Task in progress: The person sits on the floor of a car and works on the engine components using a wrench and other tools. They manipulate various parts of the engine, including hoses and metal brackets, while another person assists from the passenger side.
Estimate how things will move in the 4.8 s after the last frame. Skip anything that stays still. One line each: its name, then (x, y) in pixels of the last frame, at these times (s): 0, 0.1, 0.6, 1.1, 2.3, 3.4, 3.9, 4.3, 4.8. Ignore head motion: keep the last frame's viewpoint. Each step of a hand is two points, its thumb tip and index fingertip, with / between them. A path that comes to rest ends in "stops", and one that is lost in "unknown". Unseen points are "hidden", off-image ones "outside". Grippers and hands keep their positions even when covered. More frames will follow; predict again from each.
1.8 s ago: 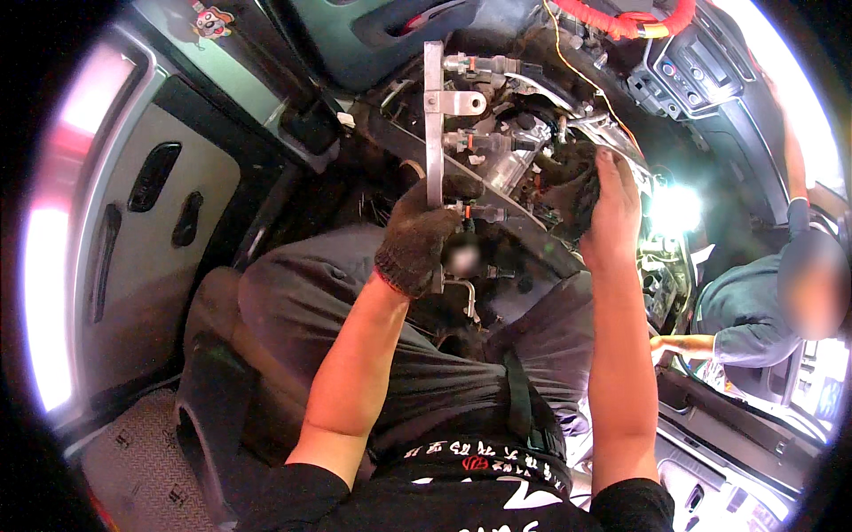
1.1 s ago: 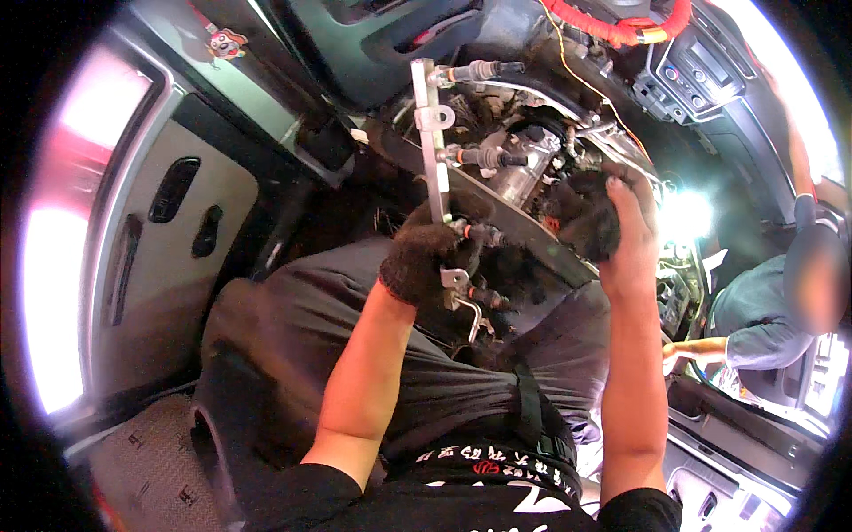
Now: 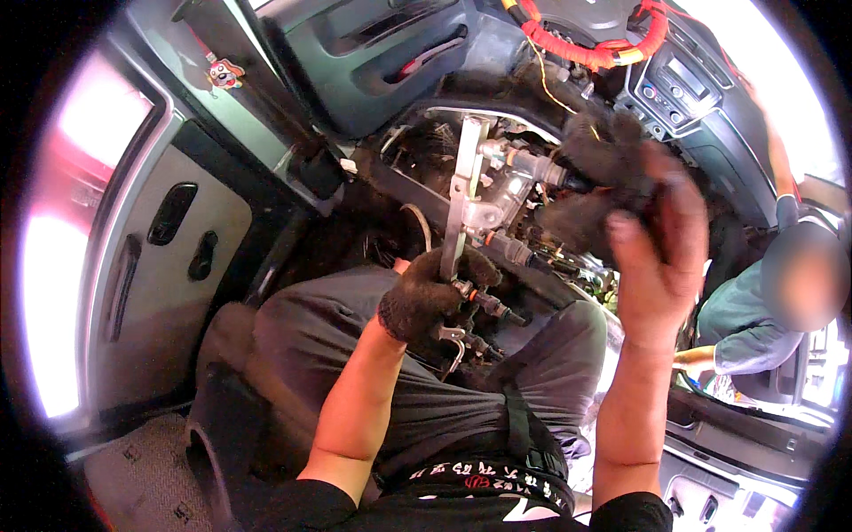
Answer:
metal fuel rail with injectors: (455, 233) (459, 233) (463, 233) (463, 229) (432, 212) (399, 249) (390, 248) (414, 241) (456, 230)
dark work glove with orange cuff: (602, 186) (582, 176) (611, 217) (571, 201) (464, 320) (453, 328) (461, 323) (501, 300) (540, 194)
left hand: (457, 300)/(485, 273) (463, 304)/(486, 271) (466, 289)/(485, 257) (466, 281)/(479, 253) (459, 244)/(460, 222) (427, 270)/(426, 259) (419, 272)/(419, 260) (435, 257)/(436, 249) (466, 252)/(480, 254)
right hand: (615, 220)/(639, 156) (581, 203)/(585, 161) (638, 162)/(625, 151) (585, 181)/(586, 152) (478, 304)/(469, 307) (462, 325)/(469, 309) (473, 313)/(463, 305) (519, 292)/(506, 281) (552, 186)/(552, 173)

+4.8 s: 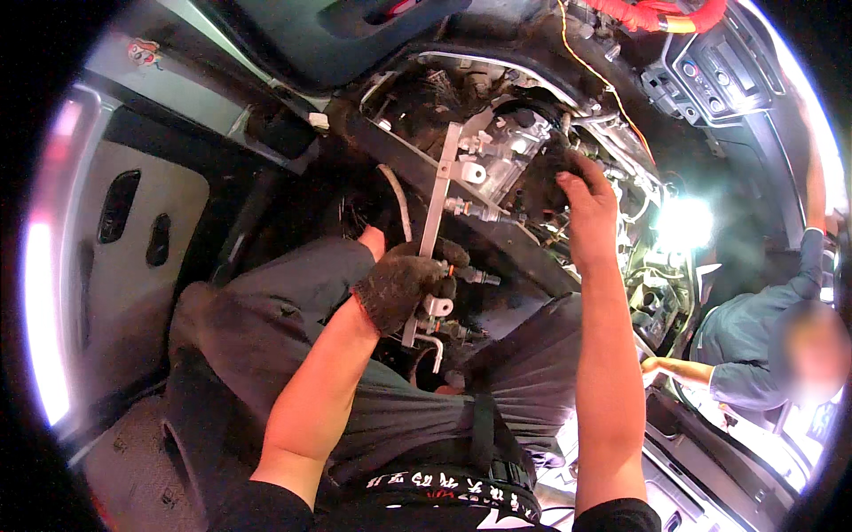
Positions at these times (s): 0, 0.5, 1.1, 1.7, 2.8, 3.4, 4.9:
metal fuel rail with injectors: (431, 229) (450, 232) (449, 235) (453, 233) (452, 231) (453, 231) (464, 236)
dark work glove with orange cuff: (546, 184) (542, 184) (549, 192) (546, 185) (549, 204) (544, 190) (571, 187)
left hand: (442, 260)/(460, 259) (427, 229)/(474, 265) (452, 264)/(471, 269) (450, 275)/(470, 269) (451, 267)/(466, 266) (452, 278)/(471, 266) (459, 282)/(477, 274)
right hand: (564, 177)/(565, 158) (566, 159)/(555, 147) (567, 162)/(550, 163) (559, 178)/(558, 178) (565, 178)/(559, 177) (566, 172)/(562, 162) (575, 181)/(579, 167)

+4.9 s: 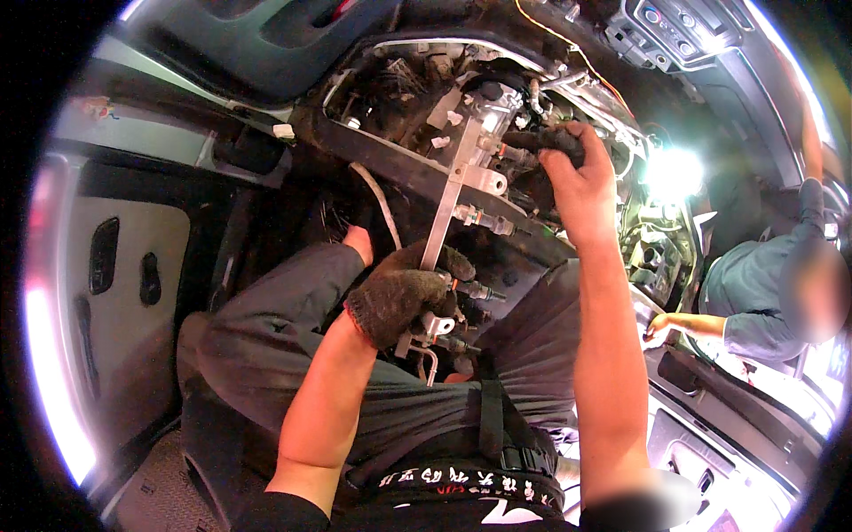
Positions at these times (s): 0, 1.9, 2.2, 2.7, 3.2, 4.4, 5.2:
metal fuel rail with injectors: (441, 233) (415, 218) (424, 223) (426, 228) (432, 234) stops
dark work glove with orange cuff: (546, 160) (566, 155) (549, 166) (567, 182) (554, 202) (579, 178) (562, 152)
left hand: (442, 282)/(462, 268) (418, 296)/(431, 281) (431, 301)/(438, 273) (431, 296)/(453, 273) (435, 298)/(453, 271) (428, 296)/(456, 274) (426, 302)/(451, 289)
right hand: (548, 153)/(551, 137) (553, 166)/(560, 117) (552, 162)/(553, 132) (582, 150)/(558, 117) (577, 157)/(559, 148) (581, 156)/(593, 133) (550, 164)/(559, 145)

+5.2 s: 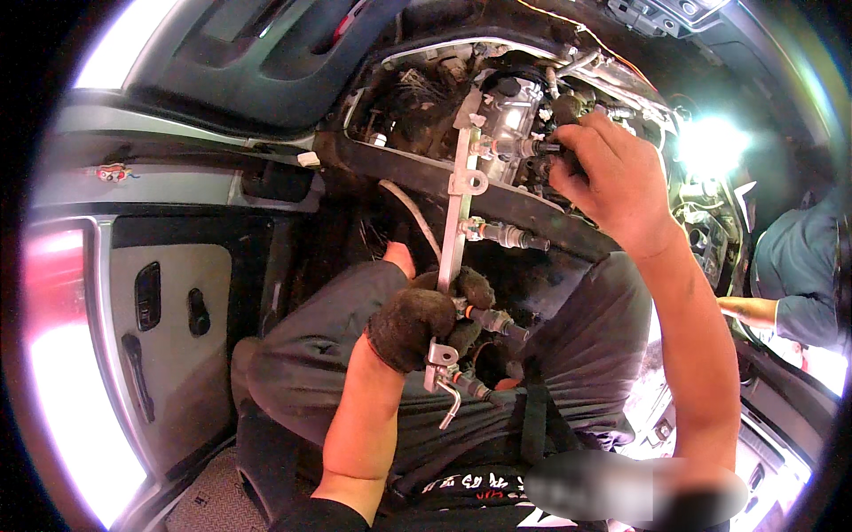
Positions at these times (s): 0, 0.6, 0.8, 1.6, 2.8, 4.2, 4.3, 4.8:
metal fuel rail with injectors: (450, 253) (457, 253) (460, 253) (474, 266) (465, 257) (412, 237) (407, 240) (401, 234)
dark work glove with orange cuff: (570, 146) (598, 181) (574, 203) (598, 217) (579, 222) (526, 310) (518, 328) (497, 321)
left hand: (449, 318)/(474, 304) (457, 323)/(478, 295) (469, 320)/(479, 282) (478, 321)/(497, 305) (470, 316)/(483, 298) (433, 295)/(460, 269) (430, 287)/(452, 276) (431, 269)/(448, 258)
right hand: (560, 162)/(564, 140) (637, 157)/(606, 122) (597, 182)/(579, 173) (591, 207)/(593, 189) (579, 197)/(584, 183) (573, 296)/(543, 276) (551, 331)/(526, 305) (514, 300)/(513, 286)

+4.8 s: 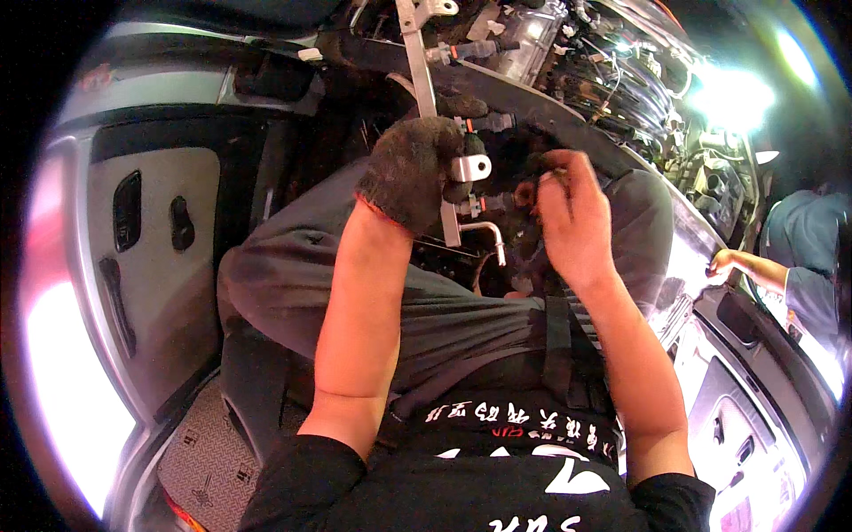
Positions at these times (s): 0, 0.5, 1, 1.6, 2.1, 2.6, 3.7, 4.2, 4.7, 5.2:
metal fuel rail with injectors: (425, 90) (407, 87) (389, 82) (430, 73) (433, 77) (446, 52) hidden (830, 217) (811, 195) (780, 312)
left hand: (458, 128)/(476, 123) (433, 123)/(454, 107) (420, 116)/(443, 97) (422, 123)/(460, 108) (437, 149)/(469, 128) (491, 142)/(482, 136) (816, 301)/(806, 286) (818, 240)/(803, 229) (806, 202)/(801, 199) (808, 302)/(806, 299)
right hand: (549, 176)/(547, 163) (530, 205)/(533, 175) (554, 181)/(568, 172) (541, 269)/(542, 211) (525, 288)/(540, 258) (643, 217)/(618, 216) (638, 334)/(644, 335) (650, 380)/(655, 380) (638, 380)/(640, 380) (651, 378)/(653, 377)

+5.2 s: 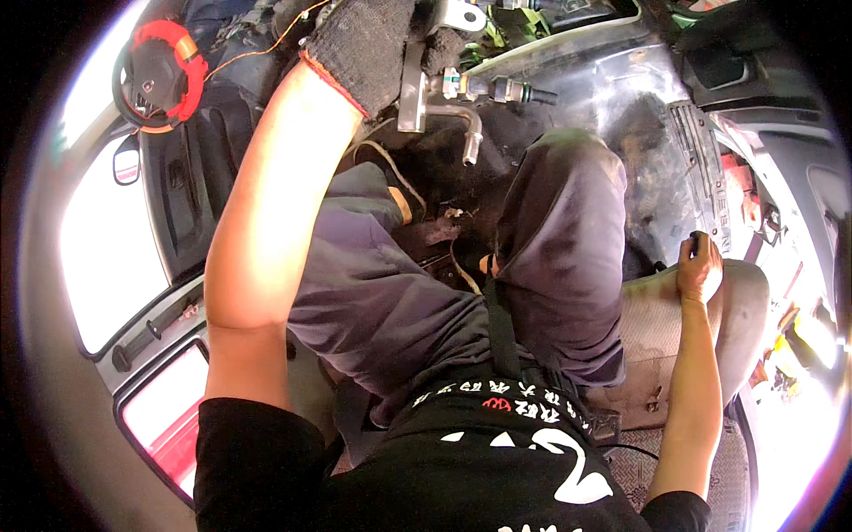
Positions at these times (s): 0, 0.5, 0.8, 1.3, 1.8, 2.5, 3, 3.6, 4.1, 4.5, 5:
metal fuel rail with injectors: (419, 73) (426, 2) outside outside (361, 140) (309, 126) (321, 195) (298, 119) (299, 162) (340, 161) (347, 164)
left hand: outside outside outside/(465, 8) (509, 18)/(515, 28) (383, 83)/(397, 115) (312, 146)/(309, 142) (332, 151)/(332, 142) (308, 121)/(317, 123) (307, 222)/(334, 177) (334, 238)/(358, 198) (349, 250)/(373, 214)
right hand: (691, 239)/(696, 236) (679, 243)/(688, 238) (685, 220)/(694, 220) (691, 222)/(700, 223) (706, 220)/(713, 215) (509, 208)/(523, 186) (491, 275)/(499, 273) (455, 174)/(467, 169) (502, 116)/(500, 94) (444, 177)/(474, 118) (603, 203)/(512, 164)

